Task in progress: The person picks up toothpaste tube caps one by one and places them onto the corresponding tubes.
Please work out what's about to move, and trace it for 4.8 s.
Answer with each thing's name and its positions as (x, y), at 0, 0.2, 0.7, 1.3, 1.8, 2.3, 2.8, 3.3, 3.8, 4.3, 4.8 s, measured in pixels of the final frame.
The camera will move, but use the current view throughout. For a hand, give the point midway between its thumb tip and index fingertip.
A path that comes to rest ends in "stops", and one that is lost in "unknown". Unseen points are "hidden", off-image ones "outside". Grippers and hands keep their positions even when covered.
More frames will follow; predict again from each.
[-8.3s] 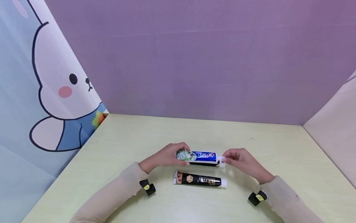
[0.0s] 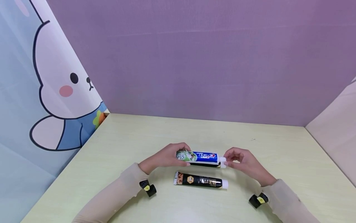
small white toothpaste cap: (223, 160) (222, 160) (222, 158) (223, 157) (223, 158) (223, 157) (223, 157) (223, 157) (223, 155) (224, 155) (225, 152)
right hand: (224, 161) (224, 161) (223, 160) (224, 158) (225, 159) (223, 159) (224, 159) (224, 159) (224, 158) (225, 157) (226, 154)

